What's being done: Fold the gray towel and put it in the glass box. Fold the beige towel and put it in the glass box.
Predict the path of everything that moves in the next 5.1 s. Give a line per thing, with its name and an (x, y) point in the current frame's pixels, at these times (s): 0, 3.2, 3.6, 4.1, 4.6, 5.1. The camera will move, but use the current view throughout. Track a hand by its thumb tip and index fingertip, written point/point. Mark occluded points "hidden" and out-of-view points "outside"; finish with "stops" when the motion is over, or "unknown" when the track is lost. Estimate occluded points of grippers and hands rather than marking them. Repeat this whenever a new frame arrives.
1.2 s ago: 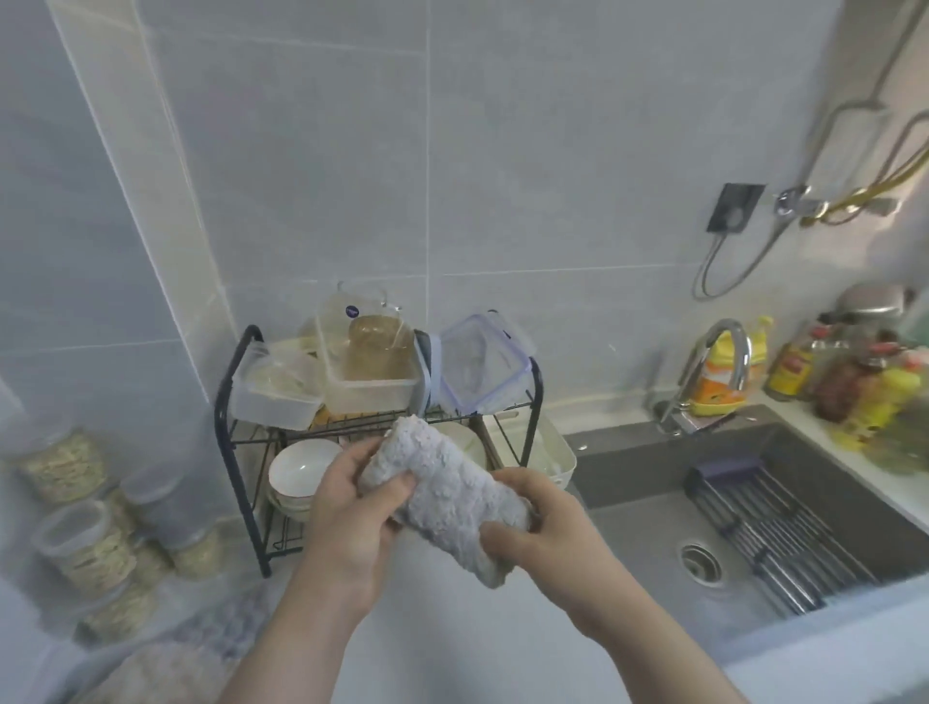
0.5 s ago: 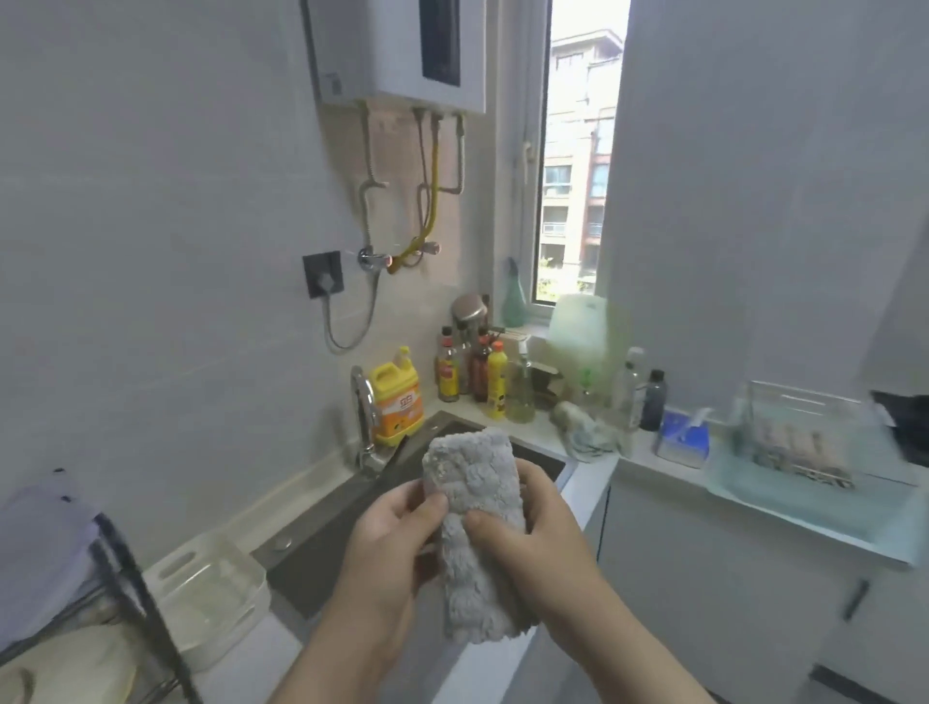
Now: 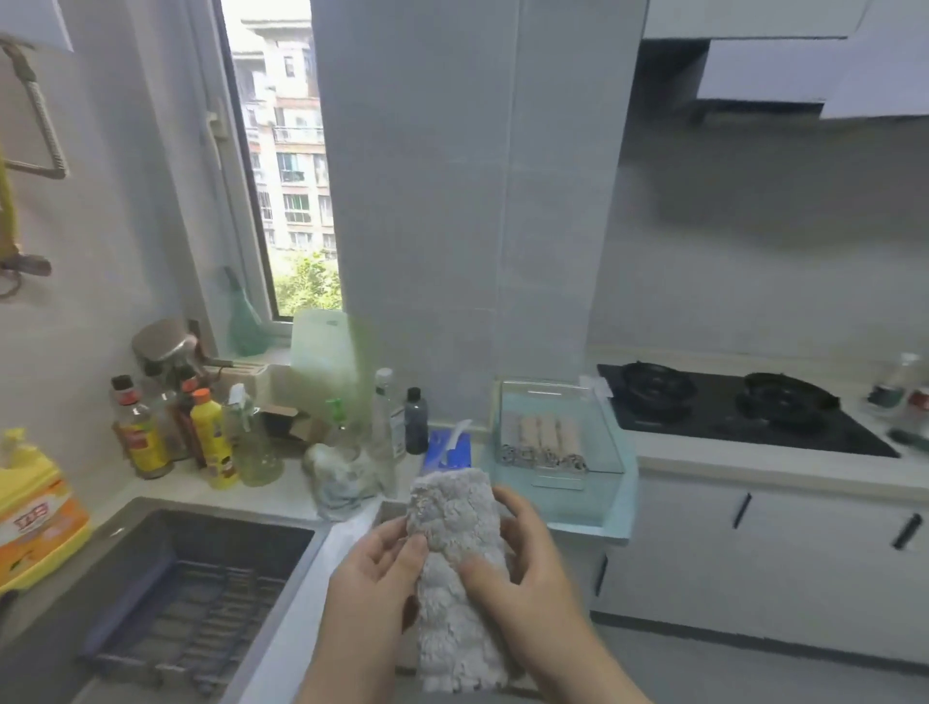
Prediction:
gray towel: (459, 578) hidden (518, 436) hidden hidden hidden

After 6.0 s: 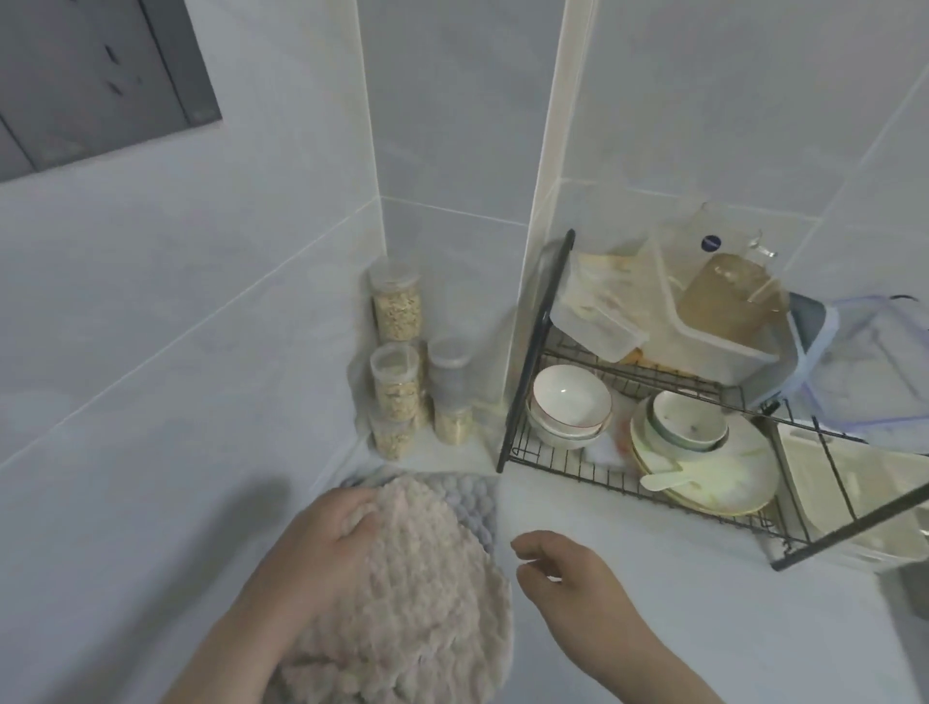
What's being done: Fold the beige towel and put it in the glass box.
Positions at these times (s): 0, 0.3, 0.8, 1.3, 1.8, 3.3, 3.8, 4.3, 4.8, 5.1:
beige towel: (406, 602) (406, 602) (406, 602) (403, 629) outside outside outside outside (629, 673) (645, 690)
left hand: (379, 507)/(389, 485) (405, 476)/(411, 456) (447, 497)/(453, 487) (395, 504)/(434, 474) (549, 655)/(605, 634) outside outside/(591, 640) (607, 688)/(586, 615) (547, 531)/(551, 524) (562, 532)/(576, 535)
right hand: (520, 564)/(507, 551) (529, 559)/(514, 545) (486, 548)/(477, 531) (509, 574)/(490, 554) (714, 608)/(670, 633) outside outside outside/(693, 684) (734, 593)/(733, 590) (770, 611)/(761, 595)

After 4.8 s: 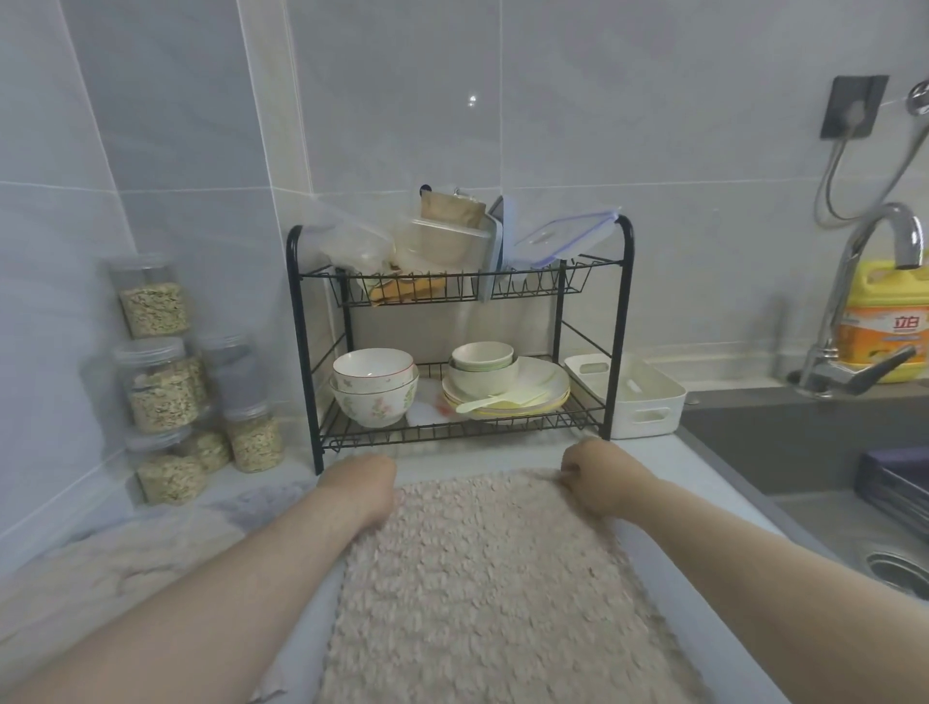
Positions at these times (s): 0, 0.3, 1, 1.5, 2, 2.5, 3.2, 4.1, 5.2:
beige towel: (493, 588) (501, 576) (516, 667) (528, 688) (510, 657) (542, 633) (479, 701) (432, 675) (515, 628)
left hand: (373, 487)/(380, 487) (382, 468)/(395, 461) (340, 554)/(355, 559) (332, 682)/(345, 687) (447, 671)/(423, 566) (539, 649)/(496, 545) (493, 522)/(485, 535) (404, 579)/(422, 516) (458, 615)/(445, 527)
right hand: (570, 474)/(571, 478) (594, 461)/(583, 453) (674, 535)/(667, 545) (706, 663)/(678, 635) (589, 627)/(576, 566) (617, 566)/(645, 561) (489, 522)/(489, 480) (467, 631)/(465, 604) (544, 562)/(548, 529)

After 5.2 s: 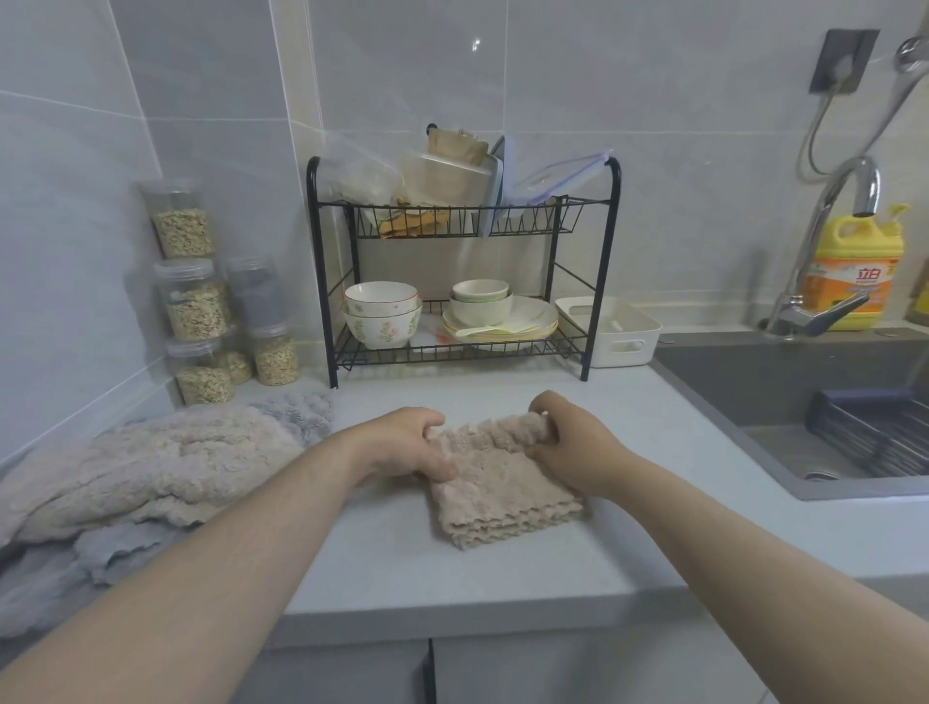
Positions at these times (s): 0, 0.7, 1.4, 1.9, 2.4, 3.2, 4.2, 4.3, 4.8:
beige towel: (501, 476) (502, 469) (511, 492) (492, 493) (486, 408) (476, 150) hidden hidden hidden
left hand: (456, 479)/(445, 422) (447, 470)/(449, 454) (479, 483)/(491, 471) (473, 489)/(462, 451) (453, 400)/(441, 380) (423, 152)/(438, 160) outside unknown
right hand: (526, 443)/(531, 418) (562, 474)/(543, 454) (534, 459)/(520, 464) (533, 492)/(529, 472) (525, 415)/(536, 386) (512, 166)/(522, 143) outside unknown

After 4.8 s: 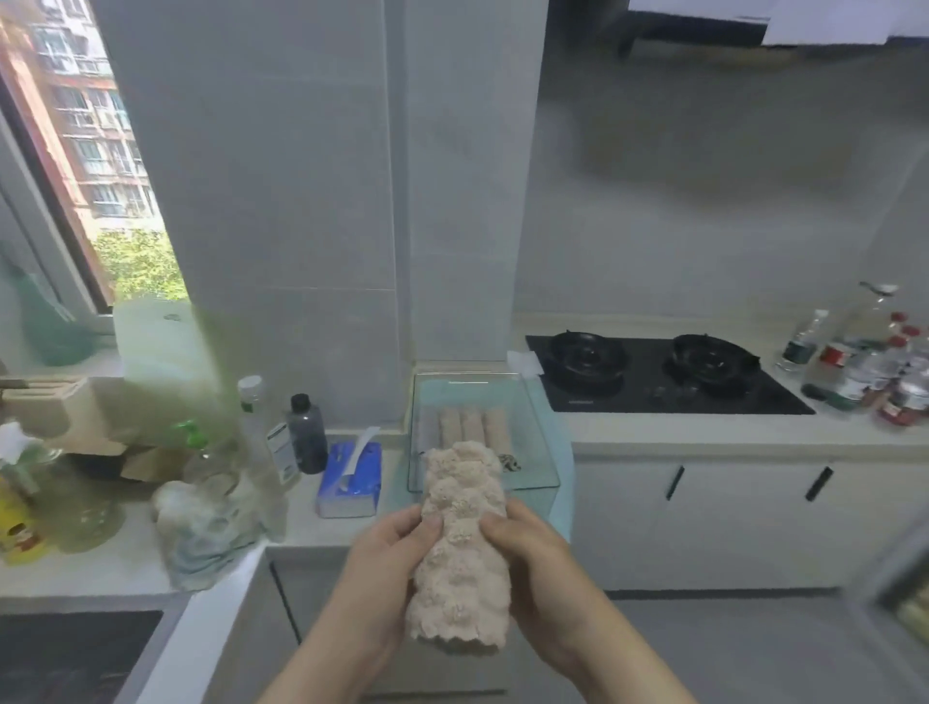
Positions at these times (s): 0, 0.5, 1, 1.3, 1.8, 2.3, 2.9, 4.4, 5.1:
beige towel: (463, 544) (470, 420) (454, 486) (447, 491) (454, 453) (453, 441) (492, 416) hidden hidden
left hand: (447, 526)/(465, 517) (423, 400)/(431, 397) (416, 414)/(421, 414) (419, 421)/(420, 410) (464, 482)/(463, 489) (473, 467)/(472, 475) (449, 393)/(454, 372) unknown
right hand: (477, 531)/(455, 498) (476, 419)/(474, 408) (453, 473)/(469, 468) (432, 476)/(449, 467) (457, 456)/(456, 466) (460, 437)/(455, 453) (503, 397)/(490, 387) unknown

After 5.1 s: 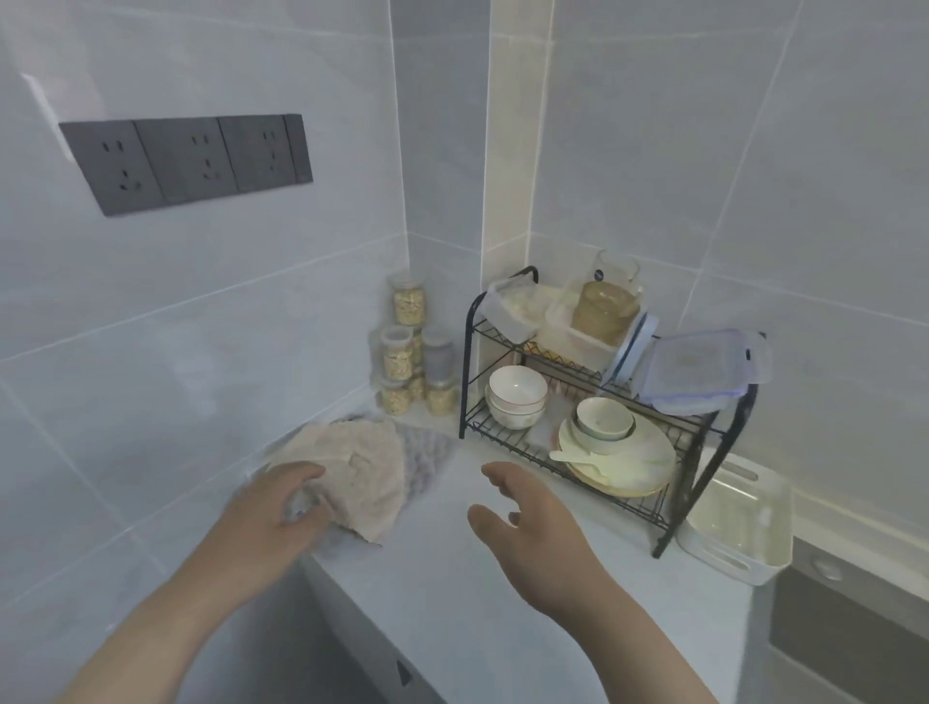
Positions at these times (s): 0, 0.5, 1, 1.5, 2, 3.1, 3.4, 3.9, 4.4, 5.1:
beige towel: (353, 472) (353, 472) (365, 481) (350, 471) (354, 523) (491, 602) (498, 590) (513, 584) (480, 600) (462, 619)
left hand: (328, 507)/(328, 467) (325, 413)/(332, 417) (356, 426)/(356, 425) (335, 429)/(329, 431) (326, 415)/(323, 425) (458, 598)/(492, 547) (475, 558)/(494, 530) (481, 475)/(483, 483) (440, 510)/(444, 519) (394, 562)/(401, 568)
right hand: (475, 501)/(482, 457) (395, 427)/(393, 432) (373, 423)/(374, 412) (365, 422)/(371, 420) (429, 462)/(432, 458) (516, 603)/(545, 564) (533, 588)/(554, 558) (606, 556)/(610, 549) (583, 614)/(573, 604) outside/(530, 701)

